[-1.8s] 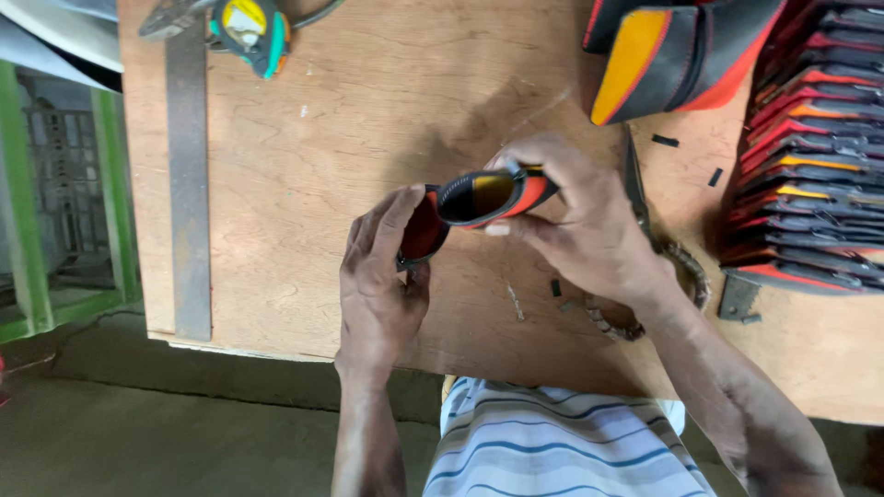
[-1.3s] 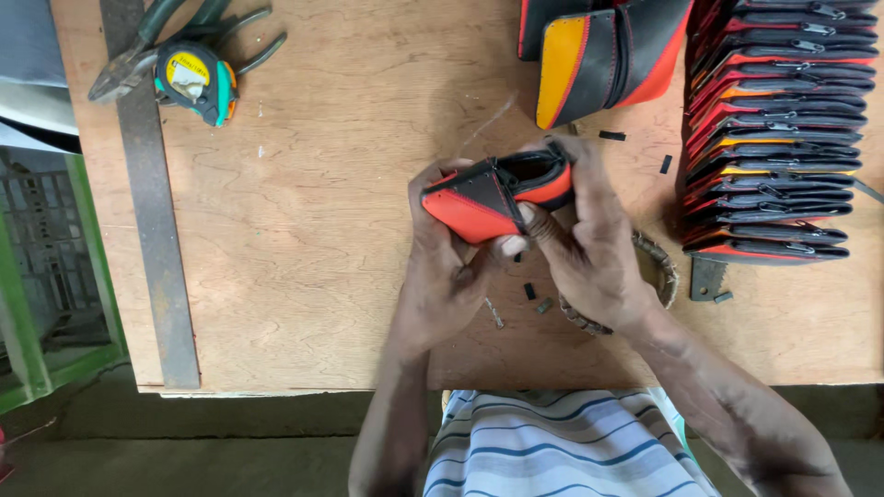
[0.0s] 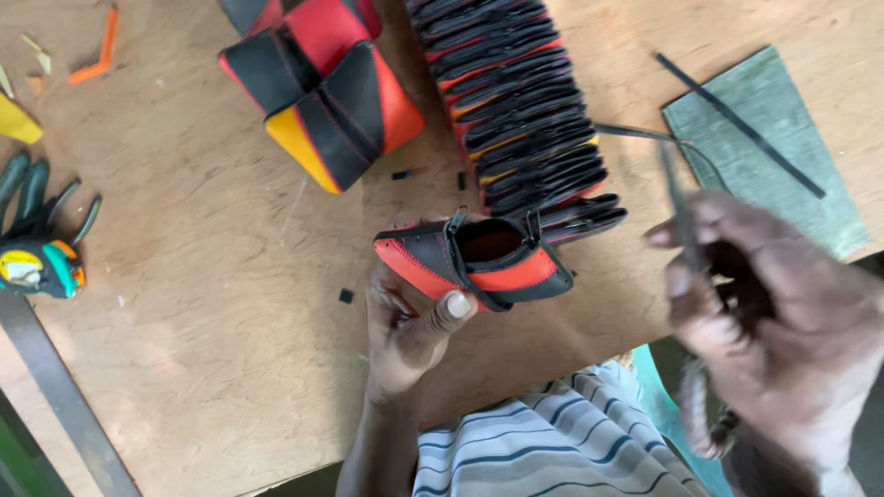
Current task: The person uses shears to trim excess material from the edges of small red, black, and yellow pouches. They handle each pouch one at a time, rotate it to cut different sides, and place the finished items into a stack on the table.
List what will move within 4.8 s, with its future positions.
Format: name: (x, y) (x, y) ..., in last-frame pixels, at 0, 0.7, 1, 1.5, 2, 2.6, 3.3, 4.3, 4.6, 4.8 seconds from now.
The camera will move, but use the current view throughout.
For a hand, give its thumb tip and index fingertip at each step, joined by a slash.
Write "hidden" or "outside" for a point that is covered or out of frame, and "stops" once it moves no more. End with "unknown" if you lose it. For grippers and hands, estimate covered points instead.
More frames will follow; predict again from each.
red and black zip pouch: (472, 262) (410, 256) (435, 250) (340, 200) (326, 211) (332, 222) (431, 256) (371, 198) stops
large shears with wrapped handles: (702, 283) (641, 198) (656, 187) (677, 196) stops
small black trimmed scraps: (399, 341) (399, 341) (399, 341) (399, 341) (399, 341) (390, 332) (422, 402) (399, 412) stops
left hand: (471, 302)/(452, 231) (440, 279)/(396, 240) (455, 277)/(419, 243) (319, 231)/(306, 199) (292, 237)/(281, 202) (305, 275)/(261, 241) (400, 308)/(365, 259) (350, 233)/(256, 212) (467, 303)/(468, 291) (548, 333)/(551, 304)
right hand: (668, 266)/(681, 213) (626, 171)/(612, 158) (633, 181)/(644, 138) (425, 336)/(409, 261) (392, 277)/(385, 205) (358, 318)/(334, 256) (457, 388)/(424, 360) (438, 336)/(400, 282) (528, 344)/(498, 312) (574, 307)/(558, 276)

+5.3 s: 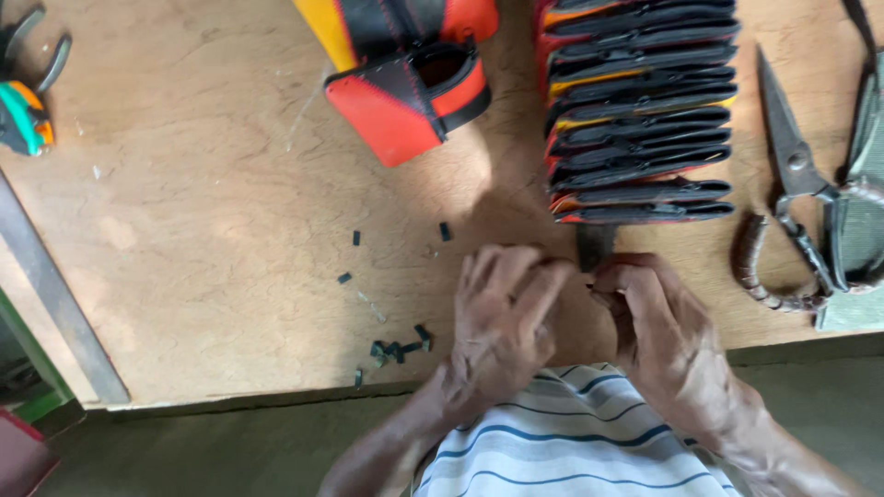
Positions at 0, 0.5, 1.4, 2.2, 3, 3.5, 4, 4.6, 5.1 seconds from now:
left hand: (536, 314)/(562, 266) (370, 329)/(366, 275) (380, 328)/(384, 293) (434, 179)/(243, 69) (431, 116)/(267, 19) (444, 136)/(271, 46) (579, 236)/(550, 157) outside outside
right hand: (605, 292)/(602, 280) (398, 325)/(374, 252) (422, 401)/(395, 379) (413, 219)/(455, 128) (456, 175)/(467, 63) (451, 203)/(455, 99) (713, 230)/(728, 193) outside outside

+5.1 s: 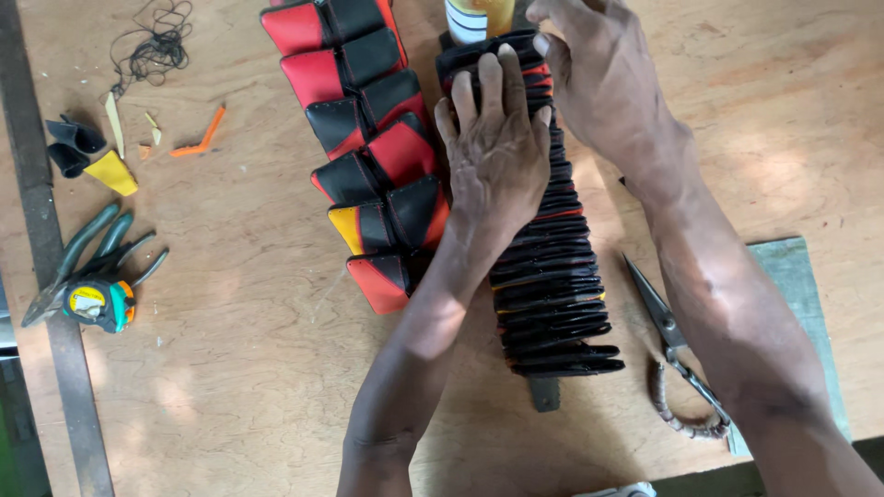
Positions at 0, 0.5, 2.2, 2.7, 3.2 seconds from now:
black and orange-red zip pouch: (483, 46) (478, 43) hidden hidden (463, 0)
left hand: (548, 114)/(502, 49) (548, 120)/(507, 62) (559, 119)/(517, 66) (550, 120)/(504, 62) (549, 152)/(482, 82)
right hand: (554, 44)/(543, 22) (533, 31)/(519, 19) unknown

